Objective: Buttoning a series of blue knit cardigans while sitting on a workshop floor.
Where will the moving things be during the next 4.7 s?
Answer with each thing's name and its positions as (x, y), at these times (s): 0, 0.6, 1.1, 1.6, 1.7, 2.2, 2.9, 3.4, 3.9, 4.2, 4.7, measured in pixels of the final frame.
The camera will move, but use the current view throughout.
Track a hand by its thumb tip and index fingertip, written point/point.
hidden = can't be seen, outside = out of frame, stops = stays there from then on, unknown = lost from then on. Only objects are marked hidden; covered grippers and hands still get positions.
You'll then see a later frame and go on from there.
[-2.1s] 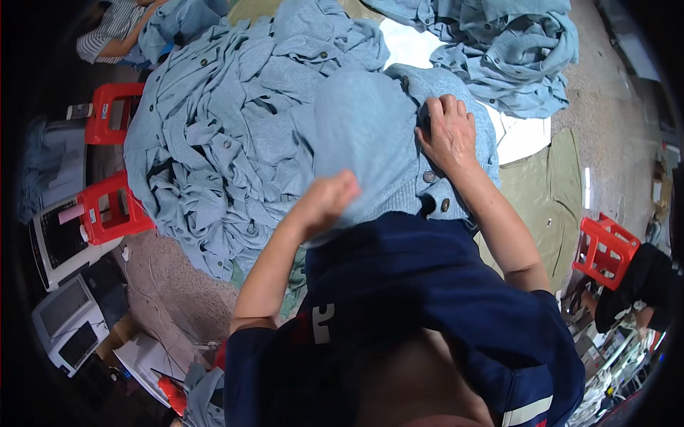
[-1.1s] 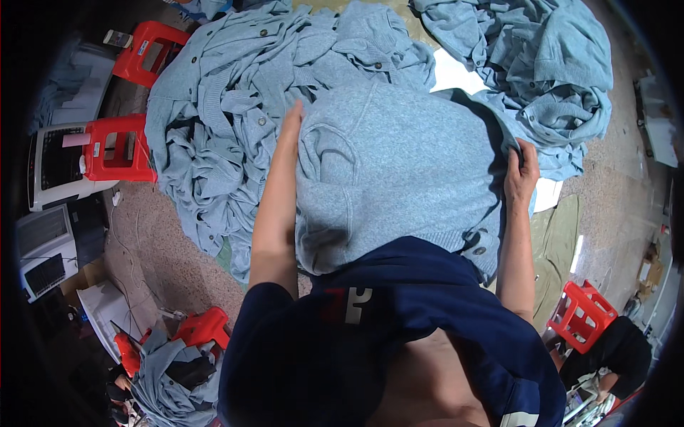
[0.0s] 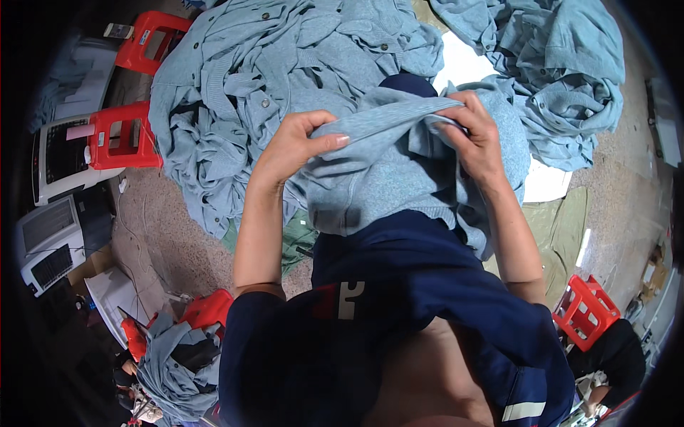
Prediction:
blue knit cardigan: (411, 160) (403, 151) (429, 141) (424, 151) (424, 152) (415, 149) (429, 139) (427, 138) (430, 134) (420, 144) (412, 144)
left hand: (346, 143)/(344, 132) (340, 123)/(339, 115) (404, 143)/(401, 124) (402, 138)/(392, 125) (401, 138)/(388, 129) (350, 141)/(342, 136) (395, 136)/(399, 132) (402, 158)/(398, 137) (399, 145)/(394, 141) (338, 172)/(324, 164) (350, 174)/(341, 157)
right hand: (442, 126)/(438, 115) (453, 128)/(444, 111) (418, 145)/(415, 136) (418, 133)/(418, 122) (417, 134)/(418, 123) (474, 147)/(467, 130) (413, 154)/(415, 152) (412, 152)/(410, 133) (417, 144)/(424, 134) (473, 160)/(465, 142) (415, 192)/(413, 177)

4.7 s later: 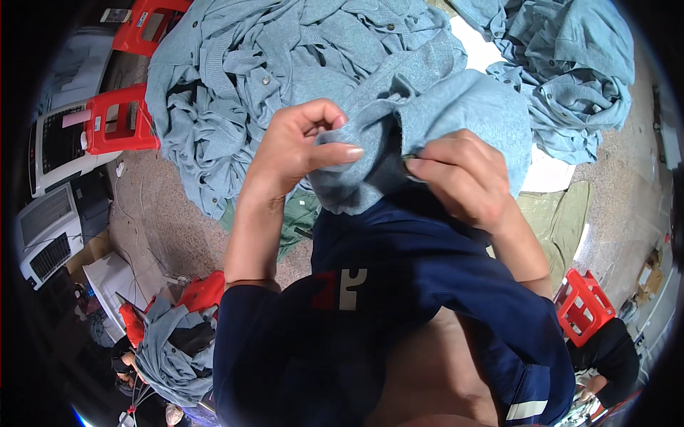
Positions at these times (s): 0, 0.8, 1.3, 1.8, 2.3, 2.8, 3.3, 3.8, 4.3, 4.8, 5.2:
blue knit cardigan: (422, 123) (427, 120) (433, 112) (437, 114) (437, 112) (455, 123) (457, 119) (463, 123) (463, 132) (437, 111) (436, 111)
left hand: (356, 152)/(346, 134) (377, 144)/(381, 136) (395, 161)/(388, 137) (388, 156)/(377, 132) (389, 155)/(382, 131) (378, 159)/(384, 135) (369, 149)/(370, 134) (371, 149)/(378, 113) (369, 152)/(365, 136) (378, 123)/(381, 121) (388, 144)/(388, 120)
right hand: (424, 173)/(423, 157) (404, 159)/(403, 149) (409, 146)/(406, 132) (406, 150)/(411, 139) (405, 149)/(409, 130) (394, 154)/(397, 141) (386, 159)/(393, 150) (391, 139)/(387, 126) (392, 153)/(384, 138) (406, 147)/(405, 140) (398, 147)/(395, 135)

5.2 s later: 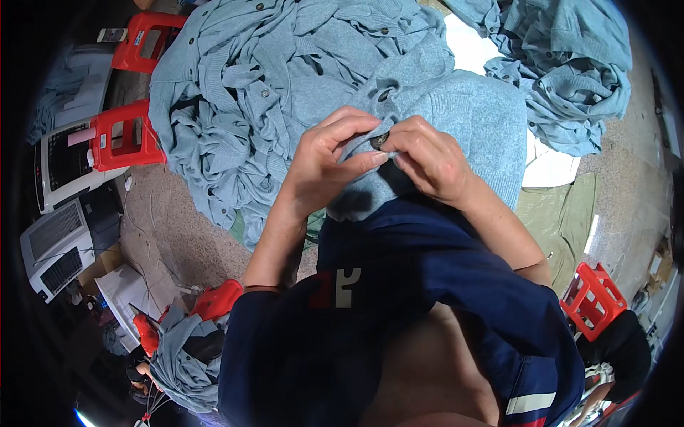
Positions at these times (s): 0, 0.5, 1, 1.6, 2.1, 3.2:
blue knit cardigan: (427, 117) (422, 119) (424, 119) (431, 117) (414, 135) (449, 127)
left hand: (383, 154)/(381, 130) (378, 155)/(378, 131) (377, 153)/(376, 140) (372, 131)/(373, 120) (297, 168)/(285, 169) (432, 148)/(431, 141)
right hand: (393, 155)/(389, 144) (393, 152)/(387, 127) (385, 155)/(382, 134) (394, 128)/(410, 130) (441, 162)/(441, 153) (447, 176)/(448, 173)

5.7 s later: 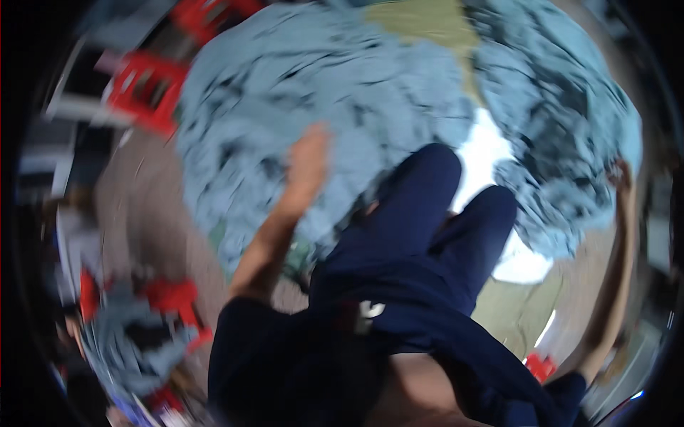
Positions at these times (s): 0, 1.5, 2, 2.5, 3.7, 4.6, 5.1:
blue knit cardigan: hidden (514, 102) (481, 133) (413, 194) (437, 246) (445, 247) (430, 239)
right hand: (623, 182)/(623, 165) (647, 330)/(651, 318) unknown

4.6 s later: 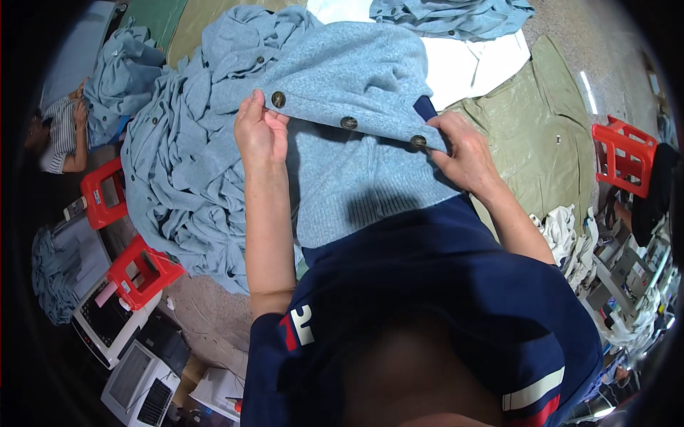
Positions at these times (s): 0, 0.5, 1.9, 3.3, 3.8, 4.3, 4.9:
blue knit cardigan: (358, 139) (359, 138) (332, 128) (308, 140) (317, 134) (334, 135) (293, 143)
left hand: (258, 90)/(262, 87) (260, 96)/(265, 94) (283, 137)/(273, 136) (314, 161)/(300, 153) (306, 144)/(297, 144) (289, 178)/(282, 178) (284, 172)/(282, 164)
right hand: (437, 151)/(431, 127) (479, 122)/(471, 85) (337, 124)/(327, 123) (330, 146)/(312, 137) (325, 135)/(312, 127) (362, 140)/(344, 124) (305, 177)/(295, 172)

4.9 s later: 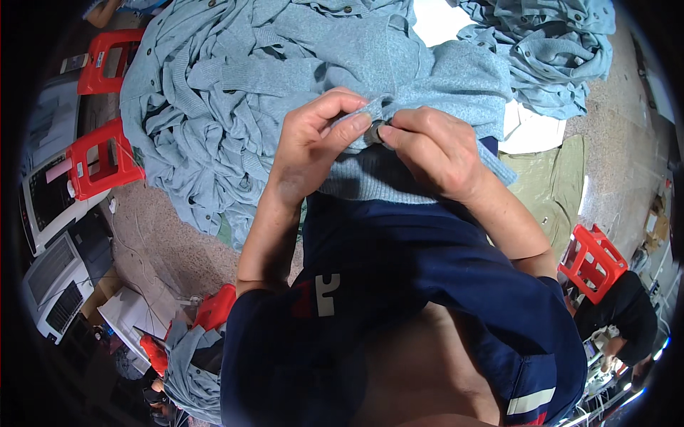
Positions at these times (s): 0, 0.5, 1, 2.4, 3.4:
left hand: (369, 127)/(369, 118) (372, 142)/(365, 126) (333, 133)/(328, 122) (358, 155)/(359, 136) (361, 161)/(363, 152)
right hand: (391, 144)/(392, 135) (388, 129)/(388, 118) (425, 137)/(421, 126) (375, 150)/(366, 130) (443, 166)/(432, 151)

